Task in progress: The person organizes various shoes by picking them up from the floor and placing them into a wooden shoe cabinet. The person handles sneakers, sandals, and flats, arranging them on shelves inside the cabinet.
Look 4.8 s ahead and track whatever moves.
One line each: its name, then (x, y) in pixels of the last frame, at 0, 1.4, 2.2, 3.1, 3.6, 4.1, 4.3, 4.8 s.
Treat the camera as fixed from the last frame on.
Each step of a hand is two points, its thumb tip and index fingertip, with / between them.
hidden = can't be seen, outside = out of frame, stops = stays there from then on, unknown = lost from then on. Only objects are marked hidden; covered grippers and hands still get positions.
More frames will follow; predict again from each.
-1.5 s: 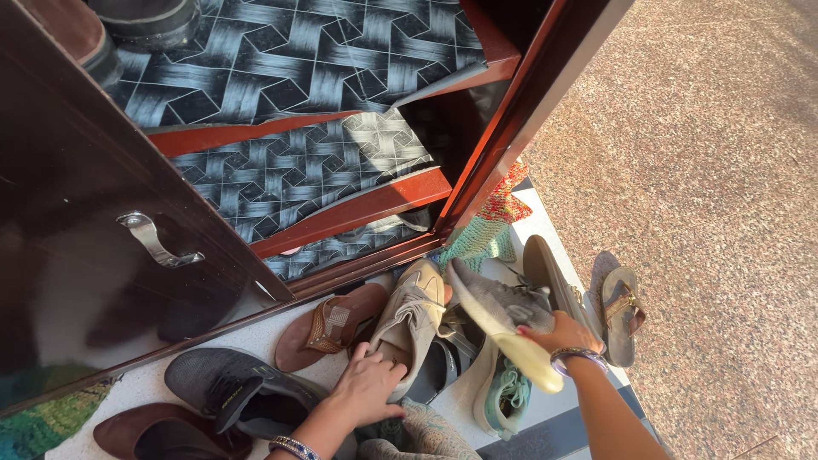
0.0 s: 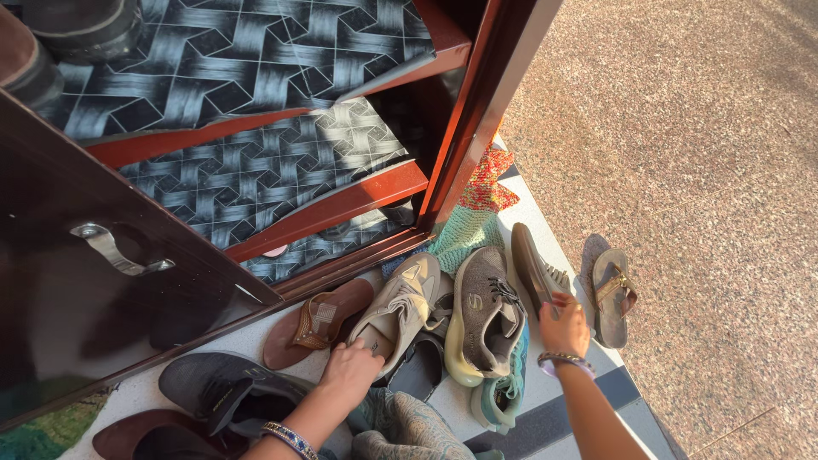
beige lace-up sneaker: (397, 313) (408, 321) (384, 304) (318, 324) (303, 303) (284, 210) (310, 195) outside
beige lace-up sneaker: (539, 275) (581, 268) (408, 316) (411, 339) (469, 328) (466, 199) (515, 178) outside
left hand: (367, 369)/(370, 369) (397, 373)/(404, 366) (367, 419)/(385, 335) (310, 331)/(298, 315) (266, 297)/(261, 274) (323, 427)/(246, 318) (318, 399)/(279, 314) unknown
right hand: (546, 304)/(557, 296) (560, 308)/(597, 302) (364, 388)/(367, 360) (401, 319)/(417, 293) (517, 270)/(510, 238) (555, 332)/(582, 270) (519, 317)/(550, 263) (249, 124)/outside

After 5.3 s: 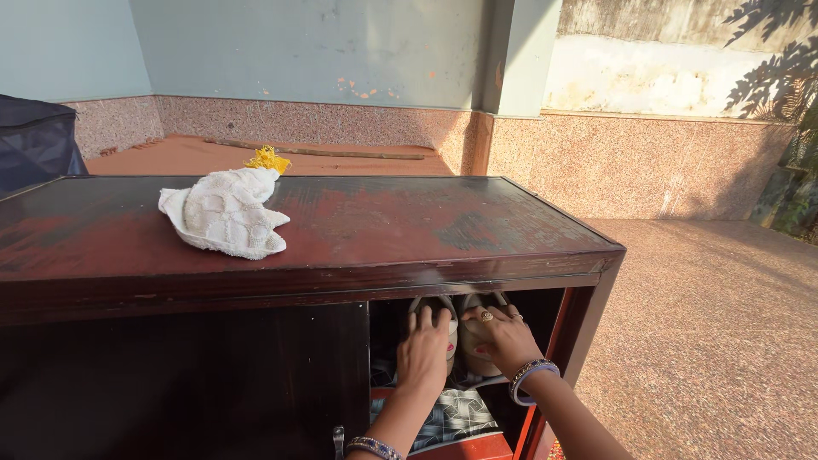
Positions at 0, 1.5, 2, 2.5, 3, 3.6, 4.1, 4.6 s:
beige lace-up sneaker: (483, 332) (485, 314) stops
left hand: (436, 338)/(441, 318) (456, 388)/(463, 362) outside outside outside outside outside outside
right hand: (479, 352)/(467, 317) (523, 383)/(518, 342) outside outside outside outside outside outside

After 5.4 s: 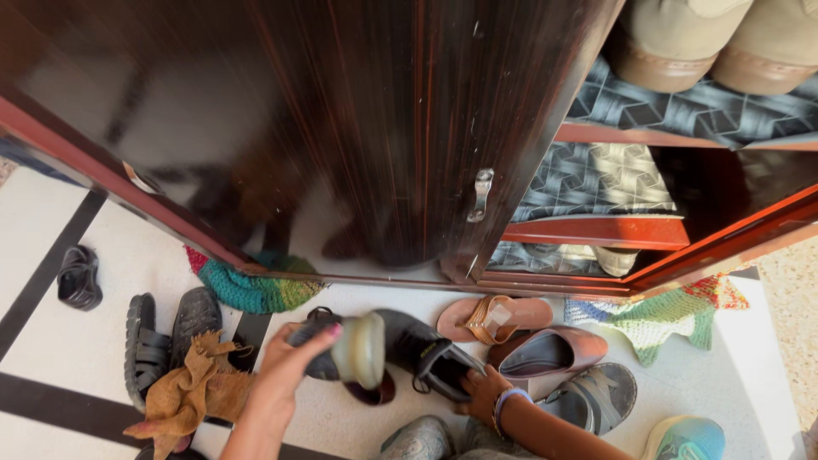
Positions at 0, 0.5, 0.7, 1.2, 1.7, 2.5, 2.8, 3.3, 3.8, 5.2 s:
grey knit sneaker with pale sole: (337, 348) (371, 374) (437, 453) hidden hidden hidden outside hidden outside (222, 380)
grey knit sneaker with pale sole: (428, 358) (504, 371) (624, 387) outside outside outside outside (797, 436) (363, 358) (300, 384)
left hand: (335, 335)/(320, 331) (389, 351)/(368, 322) (433, 379)/(400, 307) outside/(773, 409) outside (668, 288)/(731, 242) (673, 279)/(727, 237) (650, 422)/(652, 313) (381, 358)/(369, 315) (214, 405)/(217, 392)
right hand: (480, 418)/(457, 411) (518, 405)/(518, 381) (626, 424)/(612, 367) outside outside (759, 315)/(777, 304) (748, 307)/(763, 304) (734, 435)/(722, 405) (407, 350)/(389, 351) (398, 385)/(369, 352)

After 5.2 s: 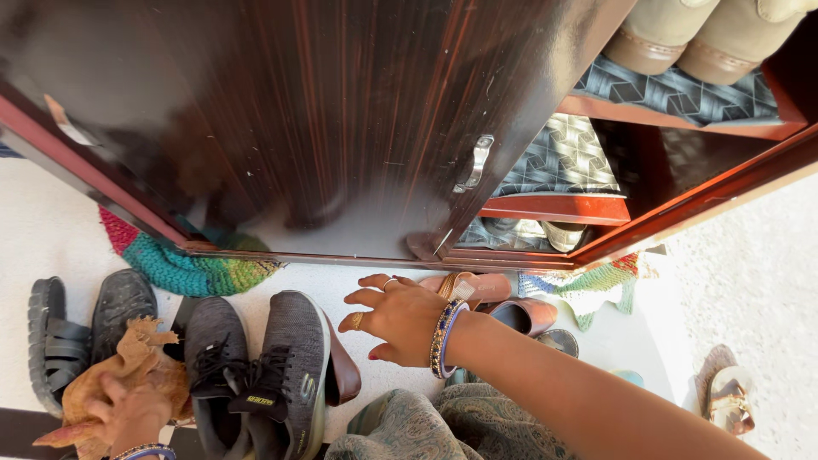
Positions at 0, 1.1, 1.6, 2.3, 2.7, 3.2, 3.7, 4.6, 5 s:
brown cleaning cloth: (118, 390) (494, 301) (602, 175) (548, 152) (614, 162) (619, 175) (588, 215) (503, 151) (593, 160)
left hand: (151, 396)/(153, 381) (456, 274)/(457, 258) (554, 167)/(561, 122) (591, 158)/(584, 136) (579, 148)/(572, 138) (596, 174)/(597, 170) (578, 182)/(576, 194) (541, 161)/(525, 146) (592, 168)/(589, 164)
right hand: (375, 360)/(345, 330) (460, 306)/(444, 263) (597, 177)/(588, 173) (582, 211)/(576, 207) (583, 207)/(576, 205) (588, 216)/(591, 207) (612, 199)/(606, 176) (577, 203)/(625, 178) (577, 215)/(619, 184)

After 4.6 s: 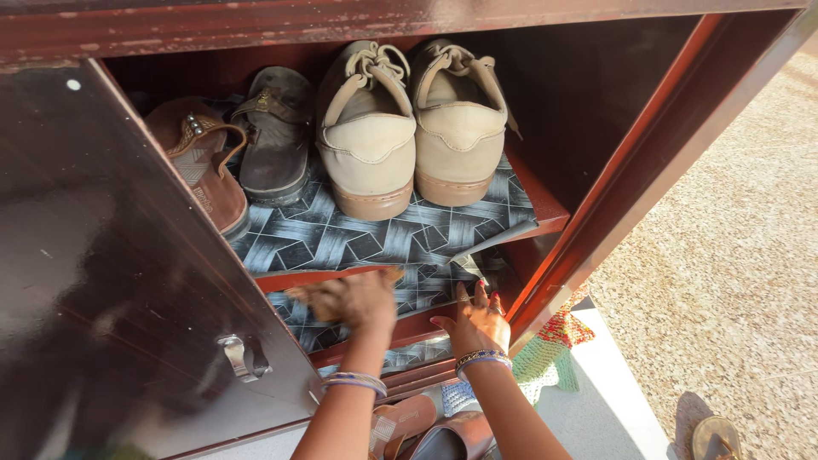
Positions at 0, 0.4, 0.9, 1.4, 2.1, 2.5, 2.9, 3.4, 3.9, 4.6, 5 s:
grey knit sneaker with pale sole: outside outside outside outside outside outside outside outside outside outside (370, 319)
grey knit sneaker with pale sole: outside outside outside outside outside outside outside outside outside outside (456, 332)
brown cleaning cloth: (335, 298) (426, 275) (308, 305) (388, 316) outside outside outside outside outside stops
left hand: (384, 288)/(367, 277) (433, 279)/(435, 273) (355, 273)/(355, 275) (394, 364)/(394, 357) outside outside outside outside outside (389, 441)/(352, 422) (415, 313)/(414, 317)
right hand: (431, 320)/(467, 278) (434, 333)/(465, 285) (432, 330)/(463, 285) (440, 330)/(461, 301) (364, 420)/(369, 411) outside outside outside outside outside (448, 388)/(464, 349)

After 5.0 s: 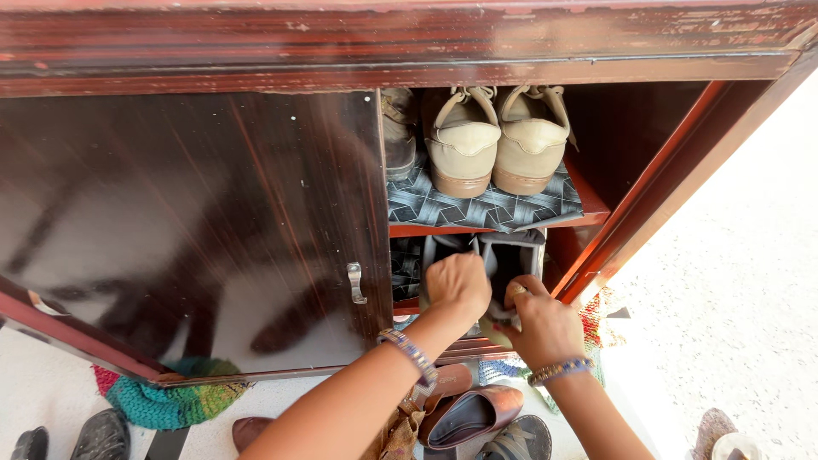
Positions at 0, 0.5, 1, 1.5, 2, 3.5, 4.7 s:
grey knit sneaker with pale sole: (447, 268) (465, 267) (474, 265) (472, 258) stops
grey knit sneaker with pale sole: (513, 275) (523, 266) (522, 261) (522, 258) (522, 258) (522, 258) hidden
brown cleaning cloth: (399, 434) (399, 434) (399, 434) (399, 434) outside outside outside
tan leather thong sandal: (441, 385) (441, 385) (441, 385) (441, 385) (441, 385) (411, 398) outside
left hand: (474, 277)/(472, 281) (489, 277)/(483, 260) (479, 275)/(484, 244) (433, 378)/(439, 353) (374, 451)/(378, 430) (408, 434)/(415, 423) outside/(280, 443)
right hand: (496, 328)/(511, 303) (525, 288)/(531, 261) (512, 267)/(553, 237) (439, 338)/(449, 307) (360, 393)/(365, 346) (441, 392)/(449, 349) (323, 440)/(324, 426)

